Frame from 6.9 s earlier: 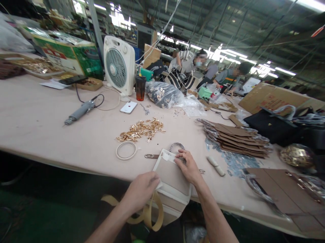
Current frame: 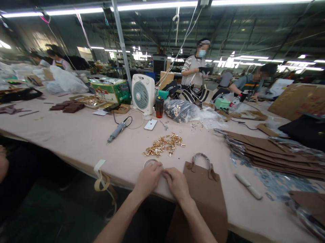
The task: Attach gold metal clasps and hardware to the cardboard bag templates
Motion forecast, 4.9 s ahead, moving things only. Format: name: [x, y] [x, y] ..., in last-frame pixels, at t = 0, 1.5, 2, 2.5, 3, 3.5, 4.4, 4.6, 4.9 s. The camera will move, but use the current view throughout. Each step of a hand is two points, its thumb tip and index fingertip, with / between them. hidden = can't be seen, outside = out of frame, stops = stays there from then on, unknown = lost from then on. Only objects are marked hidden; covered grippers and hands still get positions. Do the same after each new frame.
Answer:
gold metal clasp: hidden hidden [177, 148] [198, 164] stops
left hand: [158, 173]/[165, 169] [163, 170]/[166, 157] [177, 152]/[178, 154] [198, 163]/[197, 162] [197, 163]/[196, 162] [196, 164]/[195, 162] [198, 166]/[198, 162] [196, 164]/[196, 161] [196, 163]/[196, 160]
right hand: [166, 173]/[162, 172] [197, 166]/[197, 164] [213, 165]/[213, 165] [205, 166]/[204, 164] [203, 166]/[203, 164] [202, 167]/[201, 165] [200, 167]/[199, 163] [203, 166]/[201, 163] [199, 167]/[199, 163]

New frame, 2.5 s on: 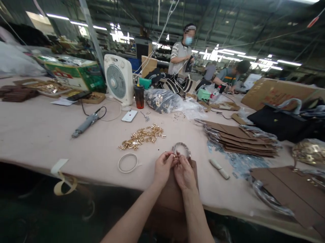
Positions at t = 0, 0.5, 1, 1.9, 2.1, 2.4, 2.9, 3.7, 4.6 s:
right hand: [181, 157]/[180, 155] [179, 157]/[179, 155] [178, 157]/[178, 156] [176, 159]/[176, 154] [179, 157]/[178, 154] [175, 159]/[175, 155] [175, 158]/[175, 154] [176, 157]/[174, 154] [177, 162]/[177, 156]

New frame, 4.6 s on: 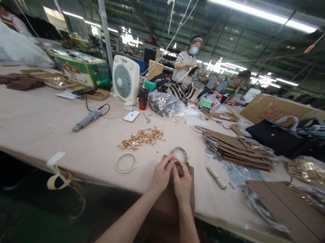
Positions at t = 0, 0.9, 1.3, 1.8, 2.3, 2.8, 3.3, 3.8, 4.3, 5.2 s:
brown handbag with white lining: [170, 201] [170, 201] [170, 201] [170, 201] [170, 201] [169, 201] [174, 191] stops
gold metal clasp: [174, 160] [174, 163] [179, 165] [182, 167] [185, 179] [181, 166] [184, 165] [184, 163] [184, 165] [181, 163]
left hand: [173, 162]/[176, 157] [176, 164]/[176, 159] [179, 168]/[181, 160] [180, 169]/[183, 164] [183, 183]/[193, 176] [170, 161]/[167, 152] [176, 158]/[178, 164] stops
right hand: [176, 166]/[176, 161] [179, 167]/[177, 167] [183, 167]/[180, 164] [189, 167]/[184, 164] [187, 180]/[185, 174] [185, 165]/[185, 164] [189, 164]/[188, 162] [188, 164]/[187, 162] [184, 165]/[184, 164] [183, 166]/[182, 161]

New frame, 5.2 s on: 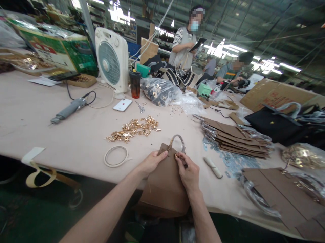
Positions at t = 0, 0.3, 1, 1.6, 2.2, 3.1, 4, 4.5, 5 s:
brown handbag with white lining: [166, 184] [165, 184] [166, 185] [168, 189] [168, 184] [162, 185] [166, 193] stops
gold metal clasp: hidden hidden hidden hidden [146, 134] [148, 136] [167, 153] [178, 164] [182, 174]
left hand: [169, 152]/[172, 157] [169, 153]/[171, 158] [170, 159]/[167, 148] [156, 168]/[159, 159] [155, 169]/[159, 166] [147, 153]/[143, 141] [143, 135]/[150, 130] [156, 144]/[161, 138] [181, 176]/[182, 172]
right hand: [178, 159]/[178, 153] [178, 159]/[177, 153] [185, 162]/[191, 151] [197, 161]/[195, 155] [143, 138]/[145, 132] [149, 139]/[147, 131] [167, 157]/[169, 149] [182, 165]/[182, 160] [184, 177]/[185, 171]

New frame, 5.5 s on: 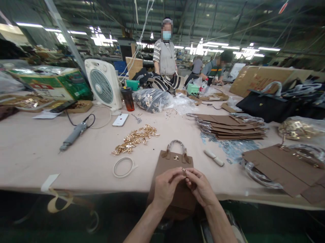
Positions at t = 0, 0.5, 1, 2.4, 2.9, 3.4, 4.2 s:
brown handbag with white lining: [175, 188] [175, 188] [169, 188] [170, 188] [173, 188] [167, 193] [164, 187]
gold metal clasp: [184, 172] [184, 172] [181, 168] [164, 160] [160, 160] [158, 165] hidden
left hand: [182, 175]/[183, 171] [182, 176]/[183, 171] [167, 157]/[164, 157] [155, 156]/[158, 153] [155, 158]/[159, 155] [155, 161]/[153, 156] [153, 162]/[153, 162]
right hand: [186, 172]/[184, 171] [186, 172]/[185, 172] [180, 171]/[180, 167] [163, 163]/[164, 160] [160, 163]/[160, 161] [164, 165]/[167, 158] [139, 144]/[140, 143]

